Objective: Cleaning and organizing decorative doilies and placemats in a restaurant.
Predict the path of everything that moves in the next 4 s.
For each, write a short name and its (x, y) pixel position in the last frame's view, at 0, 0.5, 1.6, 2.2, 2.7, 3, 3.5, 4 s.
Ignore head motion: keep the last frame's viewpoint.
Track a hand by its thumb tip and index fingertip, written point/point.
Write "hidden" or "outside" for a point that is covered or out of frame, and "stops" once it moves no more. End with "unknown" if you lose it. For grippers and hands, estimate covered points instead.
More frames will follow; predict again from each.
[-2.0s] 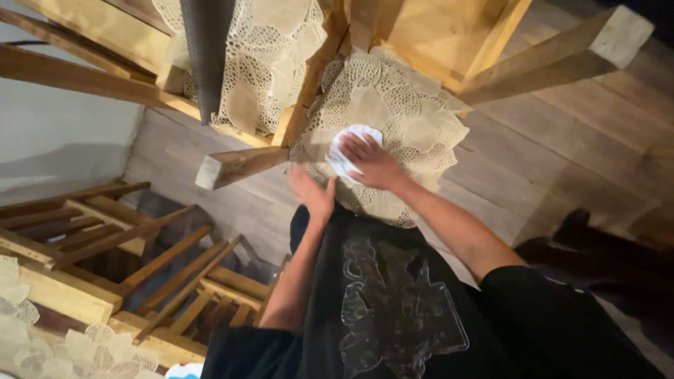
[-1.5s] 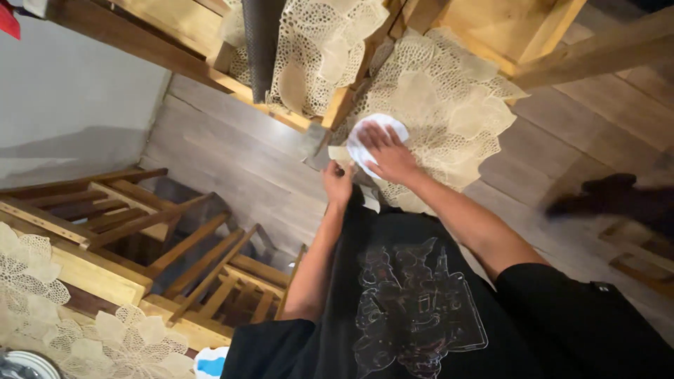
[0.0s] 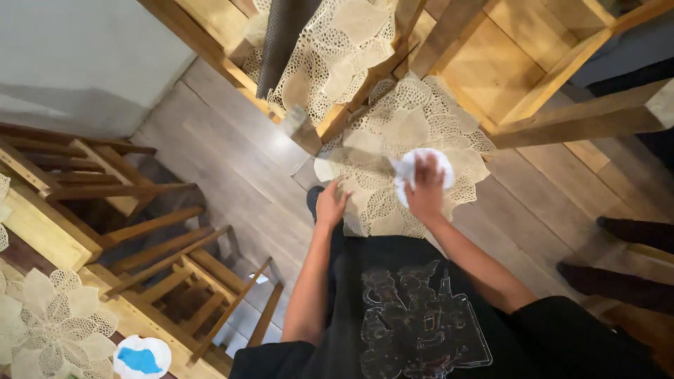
white wiping cloth: (423, 177) (385, 154) (345, 182) (408, 203) (386, 208) (418, 195) (403, 204) (396, 212)
beige flower-shaped lace placemat: (405, 168) (406, 171) (392, 182) (387, 187) (395, 188) (388, 185) (381, 195) (372, 192)
left hand: (352, 192)/(342, 181) (336, 173)/(334, 167) (330, 197)/(326, 187) (335, 201)/(340, 199) (337, 199)/(339, 202) (331, 219)/(337, 213) (355, 236)/(350, 225) (345, 225)/(338, 204)
right hand: (405, 181)/(418, 156) (367, 167)/(378, 136) (330, 201)/(329, 173) (387, 204)/(406, 184) (369, 226)/(368, 199) (392, 209)/(402, 185) (391, 231)/(382, 207) (391, 229)/(383, 208)

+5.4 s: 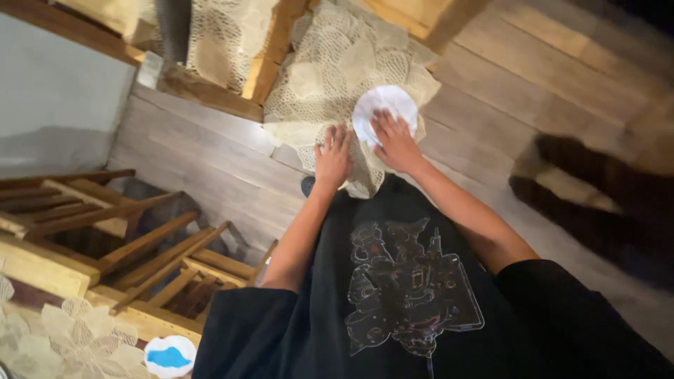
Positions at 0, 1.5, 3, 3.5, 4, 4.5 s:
white wiping cloth: (384, 115) (393, 108) (420, 125) (396, 131) (360, 161) (390, 138)
beige flower-shaped lace placemat: (353, 114) (380, 130) (374, 140) (376, 136) (367, 128) (361, 142)
left hand: (349, 160)/(349, 130) (338, 156)/(328, 120) (336, 186)/(341, 178) (325, 177)/(331, 173) (327, 169)/(343, 165) (318, 168)/(335, 166)
right hand: (374, 148)/(373, 116) (374, 128)/(384, 99) (393, 138)/(415, 117) (392, 157)/(384, 133) (359, 187)/(346, 168) (374, 164)/(373, 139)

